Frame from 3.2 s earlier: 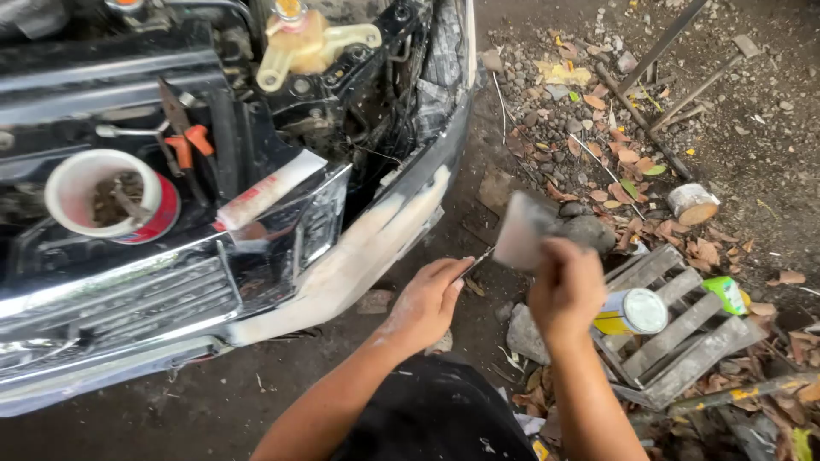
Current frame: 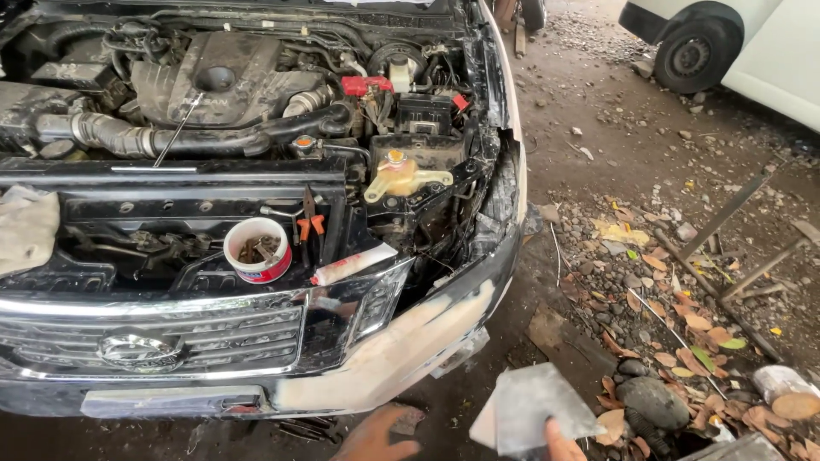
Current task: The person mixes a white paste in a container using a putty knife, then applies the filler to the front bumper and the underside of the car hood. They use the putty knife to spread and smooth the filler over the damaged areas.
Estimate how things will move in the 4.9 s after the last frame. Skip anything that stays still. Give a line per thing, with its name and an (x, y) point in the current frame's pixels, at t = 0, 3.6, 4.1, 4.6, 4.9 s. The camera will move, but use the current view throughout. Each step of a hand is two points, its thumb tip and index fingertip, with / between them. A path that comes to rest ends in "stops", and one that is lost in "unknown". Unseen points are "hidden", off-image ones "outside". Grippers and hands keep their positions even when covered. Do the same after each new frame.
large dark grey metal putty scraper: (538, 407) hidden hidden hidden (449, 397)

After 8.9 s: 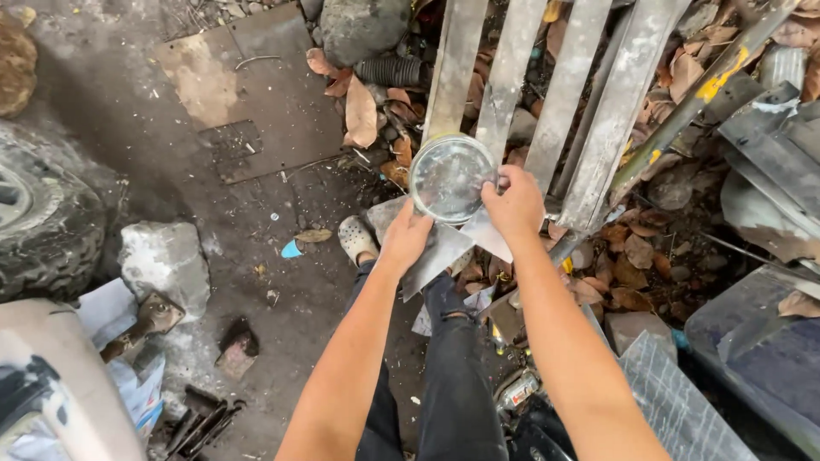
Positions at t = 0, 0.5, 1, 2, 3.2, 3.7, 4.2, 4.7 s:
large dark grey metal putty scraper: (434, 256) (412, 273) (399, 287) (395, 263) (310, 149) (299, 180) (409, 183) (405, 229)
small pink-stained metal putty scraper: (488, 234) (555, 254) (521, 224) hidden (400, 194) (416, 200) (402, 260) (434, 226)
round metal can lid: (452, 178) (563, 197) (531, 185) (519, 179) stops
left hand: (427, 218)/(412, 195) (405, 235)/(404, 223) (396, 250)/(397, 243) (393, 224)/(397, 229) (290, 163)/(301, 150) (273, 187)/(290, 170) (379, 157)/(388, 150) (369, 199)/(393, 180)
right hand: (488, 182)/(501, 172) (576, 226)/(573, 223) (555, 211)/(538, 218) (419, 170)/(419, 163) (441, 240)/(437, 226) (433, 224)/(431, 207) (430, 305)/(429, 294) (424, 277)/(426, 271)

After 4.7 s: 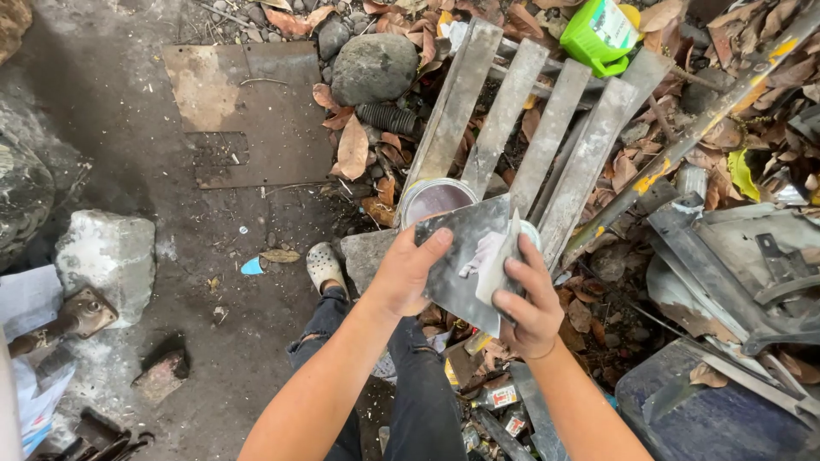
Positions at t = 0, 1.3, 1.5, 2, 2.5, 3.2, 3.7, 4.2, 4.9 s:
large dark grey metal putty scraper: (466, 261) (493, 252) (500, 288) (452, 302) (384, 279) (280, 317) outside outside hidden
small pink-stained metal putty scraper: (501, 261) (539, 284) (566, 270) (458, 240) (383, 217) (272, 238) (127, 421) outside hidden
round metal can lid: (529, 236) (529, 236) (529, 236) (529, 236) (523, 253) (437, 227) (435, 222) hidden hidden
left hand: (445, 233)/(458, 221) (464, 246)/(471, 221) (483, 263)/(501, 249) (435, 279)/(444, 278) (361, 262)/(371, 259) (248, 300)/(270, 295) outside/(145, 451) outside unknown
right hand: (480, 303)/(496, 296) (549, 314)/(550, 287) (578, 287)/(574, 258) (493, 277)/(484, 283) (508, 284)/(507, 286) (447, 261)/(459, 270) (421, 250)/(440, 227) unknown

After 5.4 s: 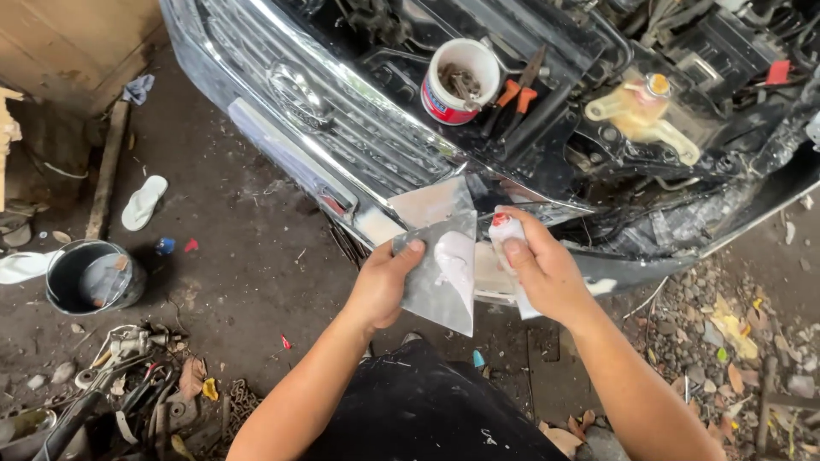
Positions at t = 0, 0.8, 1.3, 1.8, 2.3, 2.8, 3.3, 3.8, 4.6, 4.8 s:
large dark grey metal putty scraper: (442, 271) (462, 286) (478, 284) (481, 292) (484, 301) (476, 296) (460, 289) (501, 284) (441, 210) (413, 202)
small pink-stained metal putty scraper: (432, 204) (456, 219) (475, 215) (479, 221) (491, 230) (471, 221) (446, 221) (492, 206) (456, 223) (428, 224)
white and red hardener tube: (515, 256) (525, 257) (540, 254) (543, 259) (540, 268) (541, 248) (523, 165) (544, 167) stops
left hand: (416, 243)/(432, 242) (440, 252)/(454, 252) (460, 253)/(471, 256) (465, 261)/(474, 262) (475, 276)/(483, 274) (453, 267)/(467, 267) (436, 266)/(448, 262) (469, 257)/(484, 249) (420, 233)/(430, 201) (388, 224)/(395, 195)
right hand: (511, 244)/(500, 213) (524, 252)/(518, 231) (541, 252)/(536, 237) (547, 257)/(535, 246) (541, 265)/(532, 254) (550, 242)/(543, 231) (520, 166)/(516, 149) (544, 195)/(505, 187) (433, 268)/(429, 240) (406, 279)/(401, 251)

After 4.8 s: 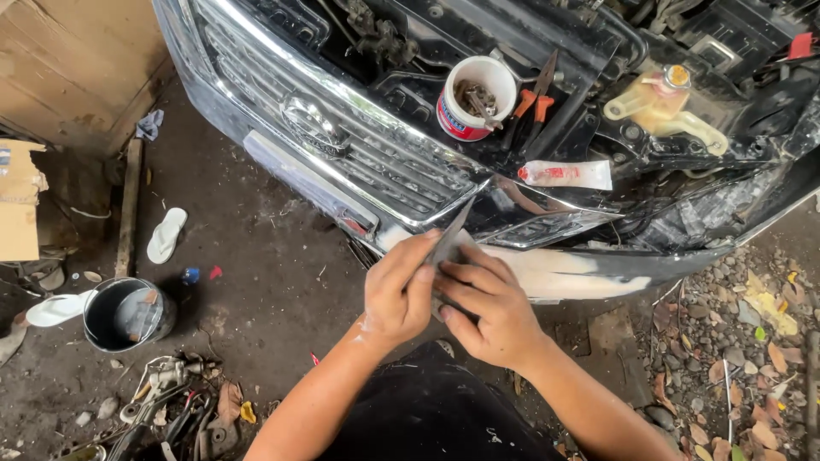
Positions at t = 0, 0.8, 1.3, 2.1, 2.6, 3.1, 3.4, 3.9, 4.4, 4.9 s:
large dark grey metal putty scraper: (448, 238) (411, 245) (412, 244) (410, 257) (397, 241) (404, 242) (405, 247) (417, 246) (421, 259) (426, 263)
small pink-stained metal putty scraper: (461, 254) (464, 248) (454, 265) (479, 259) (443, 279) (448, 269) (455, 272) (443, 266) (485, 257) (459, 272)
left hand: (424, 262)/(430, 233) (392, 242)/(388, 224) (400, 249)/(397, 228) (383, 248)/(389, 232) (390, 260)/(384, 231) (380, 243)/(380, 225) (389, 249)/(386, 230) (402, 251)/(400, 231) (395, 258)/(397, 236) (388, 248)/(387, 229)
right hand: (445, 310)/(438, 283) (454, 304)/(448, 276) (445, 313)/(437, 287) (477, 290)/(472, 264) (443, 325)/(433, 305) (449, 309)/(442, 283) (445, 317)/(436, 292) (441, 322)/(432, 297) (471, 292)/(468, 266) (467, 323)/(461, 294)

